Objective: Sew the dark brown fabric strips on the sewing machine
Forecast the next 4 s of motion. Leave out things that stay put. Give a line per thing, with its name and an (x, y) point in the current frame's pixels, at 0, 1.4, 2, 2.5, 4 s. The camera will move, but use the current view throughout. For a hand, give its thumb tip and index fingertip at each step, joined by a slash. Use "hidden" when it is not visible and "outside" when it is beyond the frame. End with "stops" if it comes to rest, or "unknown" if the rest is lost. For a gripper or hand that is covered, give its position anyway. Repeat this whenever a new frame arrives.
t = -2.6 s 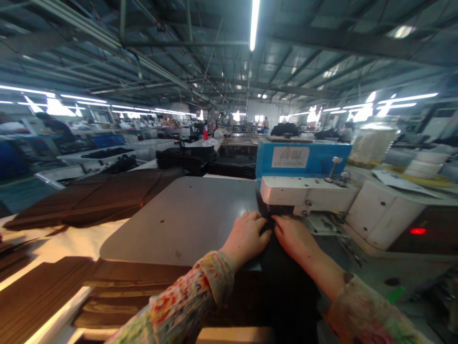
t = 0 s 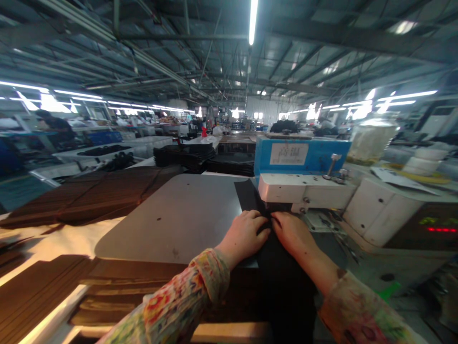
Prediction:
dark brown fabric strip: (275, 254) (272, 249) (270, 242) (251, 200) (235, 186)
left hand: (270, 231)/(270, 225) (271, 231)/(270, 224) (270, 231)/(270, 224) (270, 233)/(271, 225) (245, 212)/(244, 208)
right hand: (275, 219)/(270, 217) (274, 219)/(270, 217) (274, 219)/(271, 218) (274, 219)/(271, 218) (279, 235)/(269, 231)

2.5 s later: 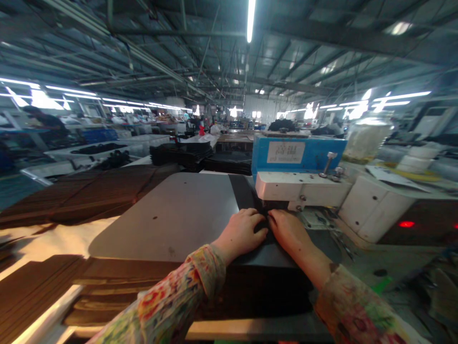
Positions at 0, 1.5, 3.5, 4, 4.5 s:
dark brown fabric strip: (248, 199) (232, 184) hidden hidden hidden
thin metal pick tool: (345, 248) (345, 248) (340, 237) (310, 275) (277, 277)
left hand: (266, 230)/(267, 223) (242, 211)/(241, 206) (151, 316)/(166, 302) (248, 278)/(259, 264) (268, 268)/(257, 281)
right hand: (271, 217)/(268, 216) (275, 233)/(266, 229) (345, 257)/(338, 237) (333, 303)/(314, 283) (300, 304)/(282, 287)

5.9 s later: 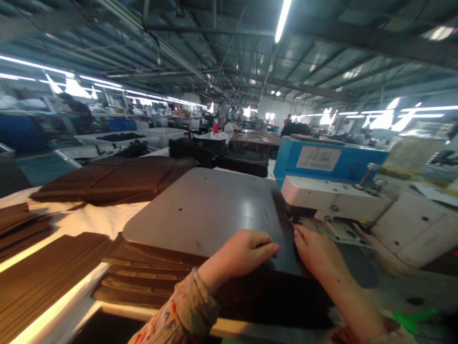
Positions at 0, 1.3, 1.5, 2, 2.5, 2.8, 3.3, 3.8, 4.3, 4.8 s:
thin metal pick tool: (291, 222) (300, 227) (304, 235) (308, 202) (286, 219) (282, 217) (277, 212) (282, 216) (279, 212) (281, 212)
left hand: (278, 248)/(274, 260) outside (303, 255)/(307, 255) (302, 217)/(304, 219) (282, 219)/(282, 221) (279, 217)/(280, 219) (275, 211)/(276, 213) (279, 216)/(279, 218) (276, 214)/(276, 216) (277, 212)/(277, 215)
right hand: (298, 232)/(292, 230) (314, 247)/(305, 241) (315, 251)/(304, 246) (312, 255)/(301, 243) (313, 255)/(300, 250) stops

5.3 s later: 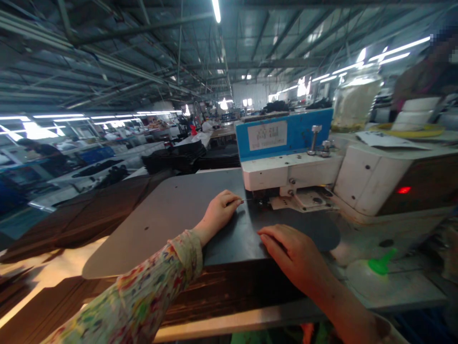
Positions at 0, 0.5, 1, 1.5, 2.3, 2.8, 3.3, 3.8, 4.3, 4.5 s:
left hand: (240, 201)/(244, 203) (240, 202)/(243, 204) (243, 206)/(248, 206) (240, 207)/(245, 207) (238, 203)/(241, 203) (235, 206)/(240, 206) (238, 204)/(243, 204) (240, 210)/(247, 211) (238, 206)/(243, 208) (241, 211)/(247, 212)

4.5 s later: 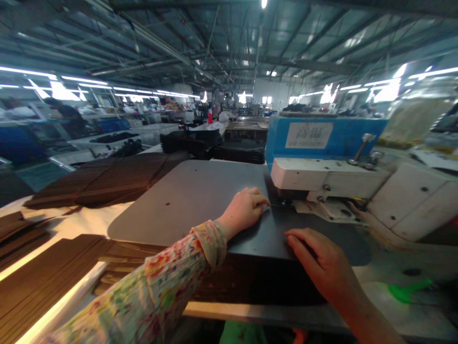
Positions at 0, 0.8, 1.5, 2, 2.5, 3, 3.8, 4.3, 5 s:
thin metal pick tool: (273, 204) (328, 219) (389, 272) (367, 266) (369, 270) (359, 282) (364, 305) (359, 301) (356, 303)
left hand: (266, 206)/(271, 208) (332, 240)/(328, 230) (294, 227)/(296, 227) (294, 228)/(295, 224) (294, 229)/(293, 224) (300, 231)/(300, 230) (352, 294)/(358, 299) (332, 272)/(336, 270) (338, 287)/(350, 293)
right hand: (293, 242)/(286, 239) (315, 251)/(304, 235) (405, 305)/(386, 283) (378, 300)/(367, 272) (375, 302)/(369, 271) (381, 334)/(376, 293) outside/(373, 315) outside/(371, 318) outside/(362, 323)

